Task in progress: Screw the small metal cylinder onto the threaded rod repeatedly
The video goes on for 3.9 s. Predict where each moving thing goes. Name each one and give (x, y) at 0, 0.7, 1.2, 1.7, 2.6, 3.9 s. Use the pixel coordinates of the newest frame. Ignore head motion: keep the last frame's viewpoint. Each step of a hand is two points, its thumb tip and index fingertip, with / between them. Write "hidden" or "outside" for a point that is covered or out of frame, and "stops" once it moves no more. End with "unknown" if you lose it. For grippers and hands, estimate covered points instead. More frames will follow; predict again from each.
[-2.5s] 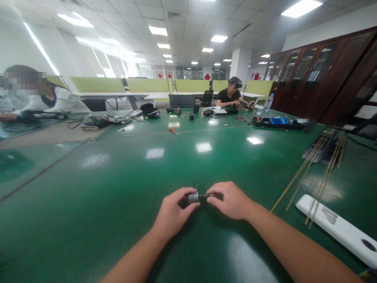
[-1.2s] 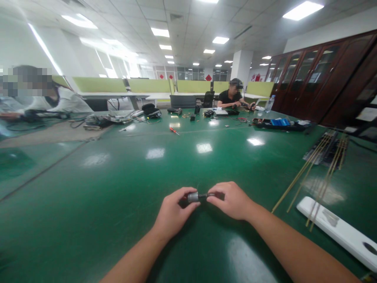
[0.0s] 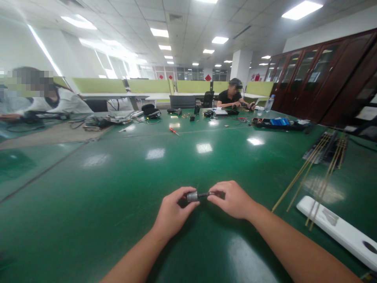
silver metal cylinder with threaded rod: (192, 197) (192, 196) (192, 196) (192, 196) (190, 194) (184, 190)
small dark metal nut: (209, 194) (210, 194) (210, 193) (211, 193) (212, 191) (219, 183)
left hand: (196, 202)/(196, 192) (196, 202)/(196, 192) (196, 201)/(195, 192) (196, 201)/(195, 191) (195, 201)/(194, 191) (190, 193)/(185, 186)
right hand: (209, 198)/(209, 198) (210, 197)/(209, 198) (210, 197)/(209, 197) (211, 196)/(210, 196) (212, 196)/(211, 196) (220, 177)/(226, 194)

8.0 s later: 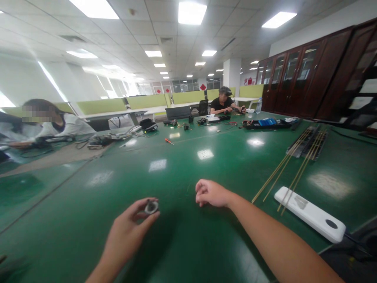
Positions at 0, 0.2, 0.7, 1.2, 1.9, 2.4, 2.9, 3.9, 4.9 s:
silver metal cylinder with threaded rod: (151, 208) (181, 194) (181, 199) (185, 204) stops
small dark metal nut: hidden hidden (196, 195) (191, 201) stops
left hand: (166, 207)/(163, 196) (185, 198)/(186, 188) (183, 204)/(184, 195) (188, 207)/(189, 199) stops
right hand: (197, 201)/(197, 193) (198, 194)/(196, 186) (197, 203)/(191, 191) (194, 207)/(191, 200) (194, 206)/(191, 204) stops

